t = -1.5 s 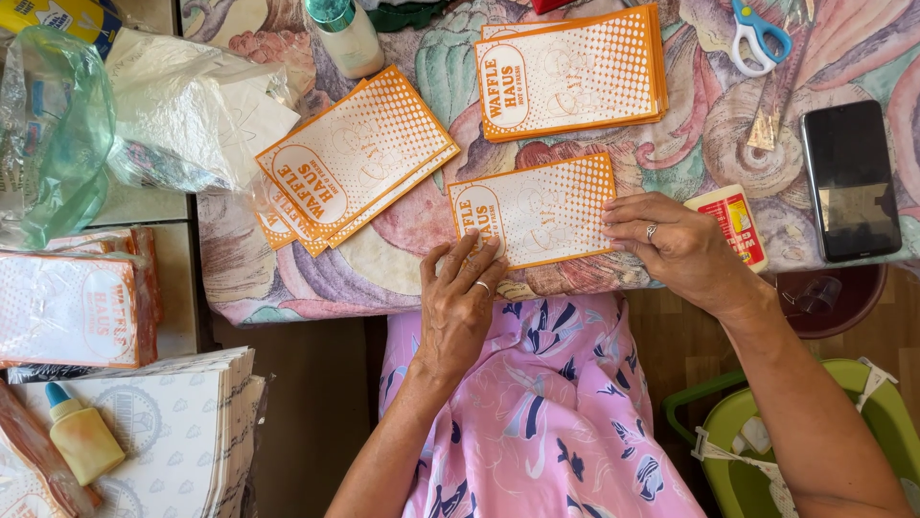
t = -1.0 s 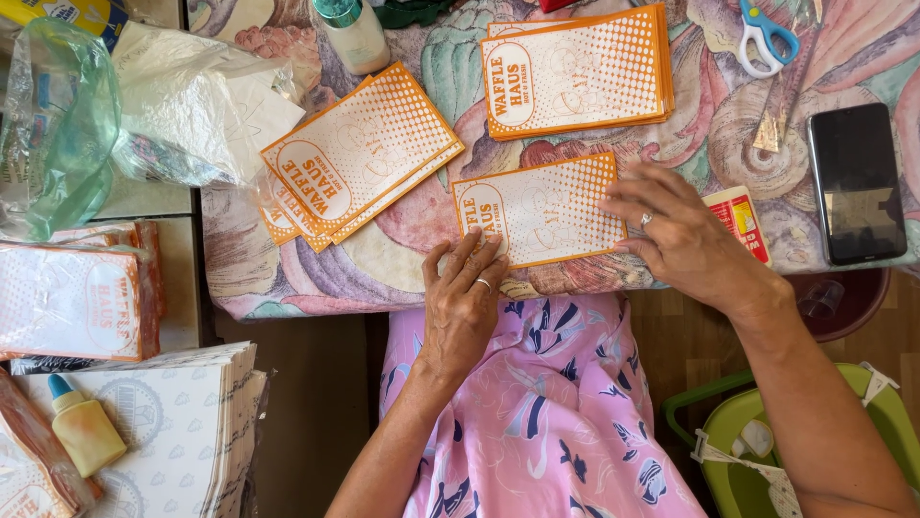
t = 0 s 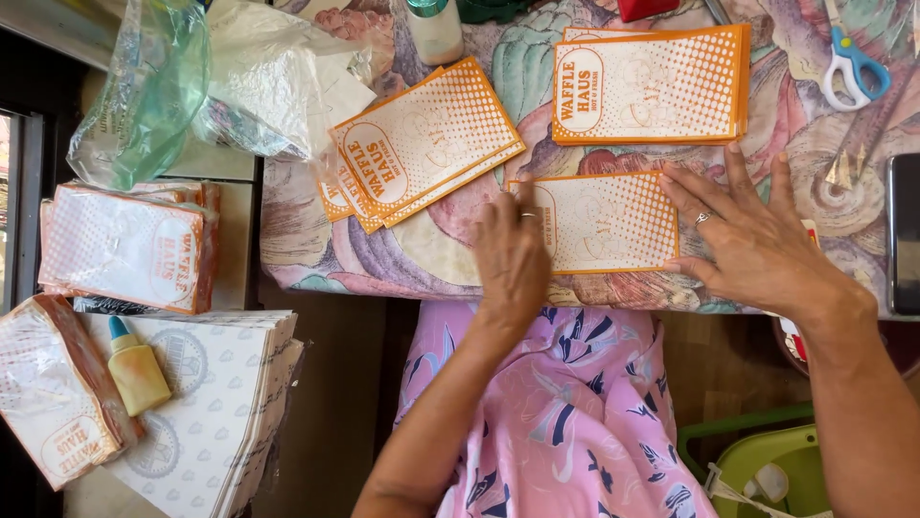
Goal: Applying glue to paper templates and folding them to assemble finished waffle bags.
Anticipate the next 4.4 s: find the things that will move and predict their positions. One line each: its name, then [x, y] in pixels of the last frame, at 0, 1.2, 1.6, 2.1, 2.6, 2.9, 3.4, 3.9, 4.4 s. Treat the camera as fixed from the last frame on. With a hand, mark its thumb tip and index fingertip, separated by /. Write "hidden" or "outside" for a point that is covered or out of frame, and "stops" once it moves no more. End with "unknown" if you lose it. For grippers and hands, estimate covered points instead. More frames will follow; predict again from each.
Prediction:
orange and white paper waffle bag: [594, 223] [444, 151] [427, 136] [426, 144] stops
orange and white paper waffle bag: [647, 85] [647, 85] [647, 126] [601, 210] [611, 212] [597, 216] stops
white glue bottle with red label: [802, 256] [802, 256] [802, 256] [802, 256] [802, 256] [802, 256] [803, 257] [776, 204] [769, 193]
left hand: [517, 226]/[523, 177] [424, 175]/[446, 134] [461, 188]/[432, 133] [578, 248]/[580, 254] [604, 262]/[628, 245] [612, 255]/[634, 219] [636, 236]/[608, 194] [639, 245]/[617, 178] [640, 246]/[617, 178]
right hand: [669, 265]/[663, 176] [716, 189]/[682, 182] [694, 164]/[685, 158] [694, 259]/[678, 232] [692, 246]/[646, 239] [741, 245]/[737, 213] [784, 266]/[805, 240] [746, 215]/[803, 200] [740, 199]/[776, 195]

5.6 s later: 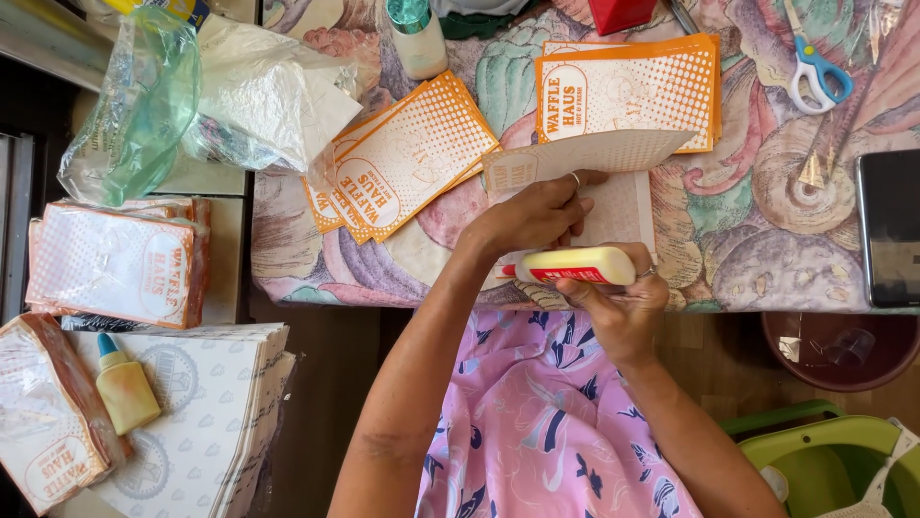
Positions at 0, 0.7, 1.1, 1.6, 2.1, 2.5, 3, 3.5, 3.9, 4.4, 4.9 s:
orange and white paper waffle bag: [574, 209] [569, 222] [569, 223] [568, 222] [568, 223] [569, 223] [570, 226] [572, 225] [524, 203] [406, 154] [406, 154]
orange and white paper waffle bag: [627, 94] [627, 94] [627, 94] [627, 94] [627, 94] [627, 94] [627, 94] [618, 96] [628, 107] [597, 214] [607, 213]
white glue bottle with red label: [575, 268] [761, 254] stops
left hand: [585, 201]/[599, 186] [546, 291]/[552, 298] [507, 276]/[520, 267] [511, 280]/[523, 267] [506, 278]/[521, 267] [550, 254]/[560, 247] [498, 238]/[502, 187] [624, 333]/[602, 222] [451, 239]/[490, 191] [551, 262]/[556, 230] [560, 240]/[559, 243]
right hand: [562, 281]/[597, 260] [761, 256]/[815, 220] [645, 270]/[628, 258] [648, 269]/[629, 251] [652, 257]/[632, 226] [648, 261]/[630, 183] [648, 263]/[628, 179] [653, 168]/[650, 131] [684, 149]/[672, 147] [623, 252]/[613, 253] [731, 266]/[716, 253]

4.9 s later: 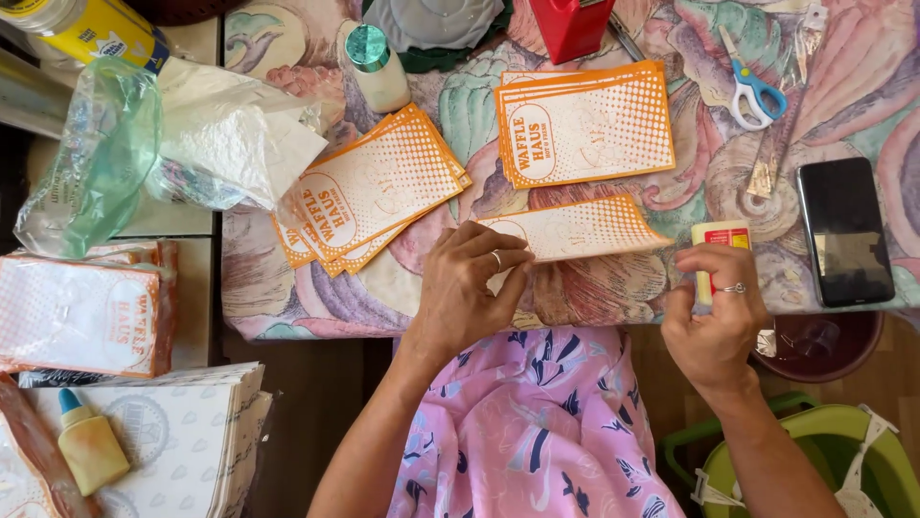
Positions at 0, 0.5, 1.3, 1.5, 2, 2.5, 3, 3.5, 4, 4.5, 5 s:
orange and white paper waffle bag: [572, 237] [565, 245] [558, 252] [557, 240] [557, 241] [557, 244] [557, 250] [556, 234] [562, 251] stops
white glue bottle with red label: [723, 266] [723, 266] [720, 278] [740, 240] [718, 214] [722, 239] [712, 279] [560, 299] [728, 276] [713, 280] [713, 280]
left hand: [532, 263]/[531, 265] [519, 246]/[525, 244] [596, 267]/[582, 222] [604, 271]/[577, 241] [605, 275]/[585, 215] [604, 275]/[588, 206] [594, 262]/[590, 208] [569, 232]/[585, 225] [590, 345]/[594, 343] [508, 310]/[514, 297] [510, 309]/[515, 299]
right hand: [695, 278]/[680, 266] [639, 261]/[585, 250] [713, 275]/[729, 247] [743, 248]/[790, 228] [699, 218]/[755, 206] [704, 246]/[753, 222] [696, 287]/[736, 260] [562, 306]/[593, 281] [741, 250]/[775, 233] [640, 290]/[629, 286] [632, 289]/[616, 286]

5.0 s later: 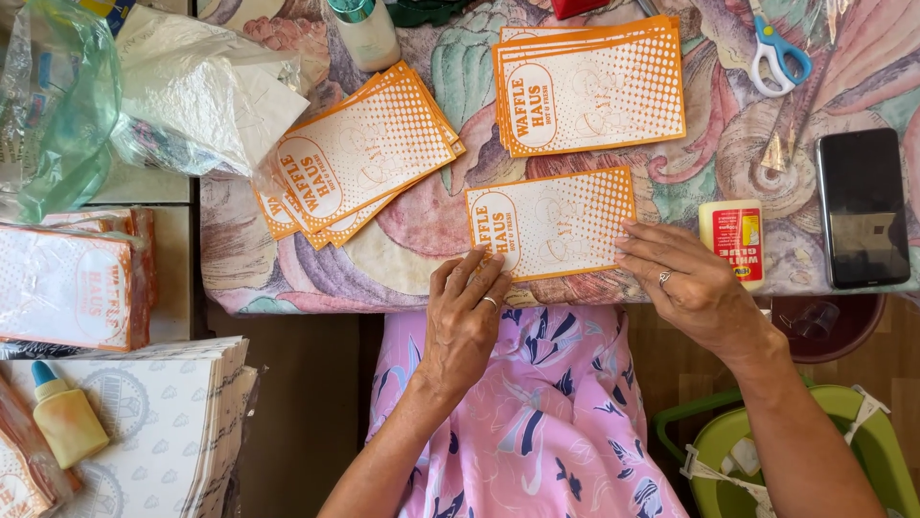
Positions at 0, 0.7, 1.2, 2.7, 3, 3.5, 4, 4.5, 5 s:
orange and white paper waffle bag: [552, 224] [551, 225] [551, 227] [515, 233] [369, 143] [361, 144] stops
orange and white paper waffle bag: [594, 89] [594, 89] [594, 89] [586, 89] [586, 129] [539, 216] [544, 232] [548, 229] [535, 228]
orange and white paper waffle bag: hidden hidden hidden hidden hidden [538, 181] [550, 201] stops
left hand: [503, 286]/[508, 274] [502, 285]/[507, 282] [565, 255]/[580, 252] [469, 269]/[484, 238] [344, 185]/[353, 163] [523, 267]/[516, 255] [528, 262]/[514, 266] [599, 294]/[608, 282] [583, 233]/[562, 181]
right hand: [632, 265]/[615, 262] [631, 256]/[617, 224] [632, 263]/[615, 171] [629, 146]/[620, 106] [638, 160]/[623, 156] [590, 252]/[572, 251] [677, 252]/[637, 251] [635, 244]/[593, 236] [706, 247]/[735, 247]

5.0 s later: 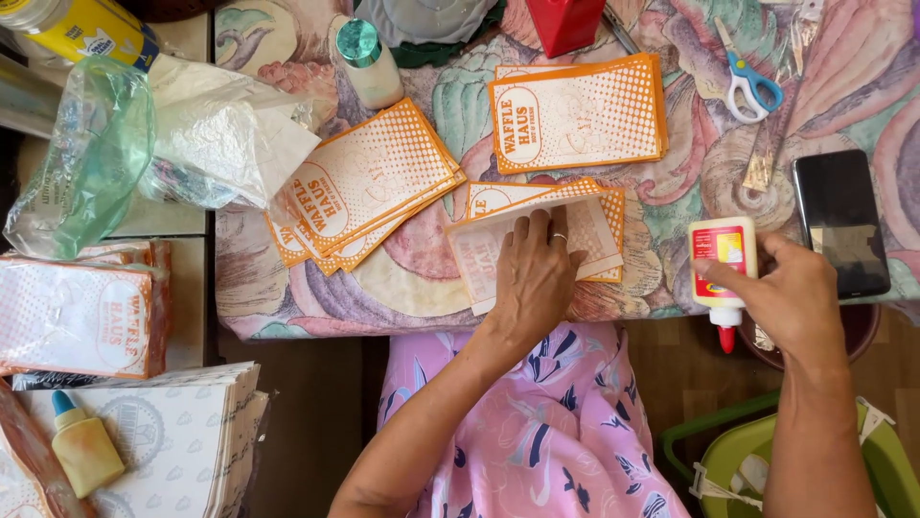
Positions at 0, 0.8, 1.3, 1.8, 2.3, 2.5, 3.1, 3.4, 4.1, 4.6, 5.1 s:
orange and white paper waffle bag: [535, 250] [536, 240] [536, 235] [536, 227] [532, 218] [533, 219] [552, 257] [561, 270] [529, 219] [531, 214] [531, 211]
white glue bottle with red label: [723, 268] [686, 200] [695, 239] [668, 280] [541, 290] [660, 260] [726, 233] stops
left hand: [581, 254]/[559, 205] [585, 268]/[571, 205] [585, 268]/[569, 205] [561, 247]/[577, 211] [550, 228]/[560, 233] [559, 241]/[562, 236] [575, 247]/[538, 180] [543, 273]/[539, 228] [526, 278]/[539, 250] [491, 245]/[500, 243] [491, 244]/[496, 239]
right hand: [698, 264]/[726, 264] [670, 208]/[714, 194] [680, 249]/[722, 223] [658, 290]/[697, 273] [537, 303]/[566, 277] [654, 272]/[678, 240] [741, 217]/[769, 186] [644, 246]/[649, 200] [629, 253]/[626, 232] [571, 273]/[564, 270] [570, 272]/[563, 270]

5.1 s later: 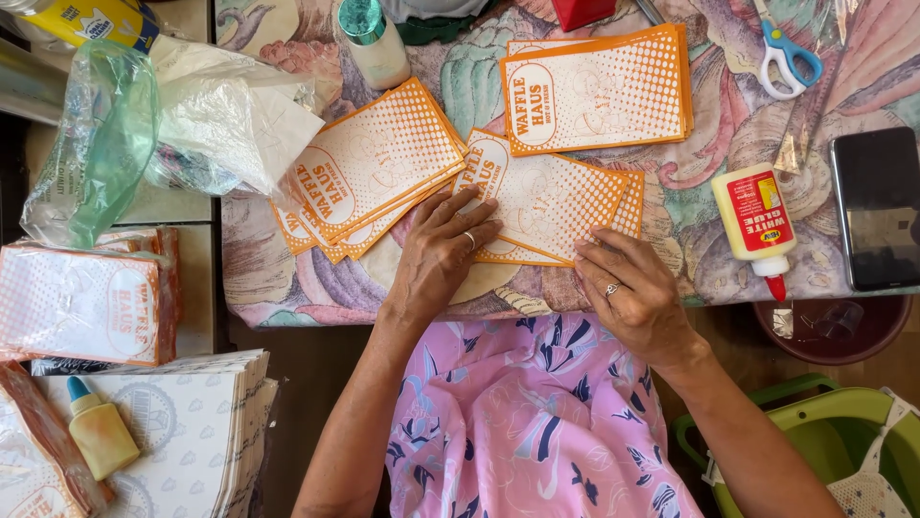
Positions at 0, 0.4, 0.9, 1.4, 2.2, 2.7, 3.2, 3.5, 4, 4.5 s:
orange and white paper waffle bag: [539, 199] [540, 199] [540, 200] [533, 201] [539, 200] [535, 203] [532, 202] [534, 203] [487, 220] [384, 159]
left hand: [497, 233]/[502, 227] [497, 234]/[501, 229] [507, 230]/[502, 225] [538, 248]/[552, 232] [494, 155]/[480, 126] [508, 194]/[534, 169] [491, 161]/[486, 133] [570, 253]/[550, 185] [401, 237]/[420, 213] [462, 229]/[455, 211]
right hand: [580, 263]/[573, 261] [581, 260]/[573, 262] [584, 251]/[581, 247] [581, 263]/[609, 199] [585, 270]/[614, 186] [586, 271]/[614, 188] [588, 269]/[616, 187] [593, 267]/[615, 185] [628, 248]/[627, 212] [614, 269]/[601, 255]

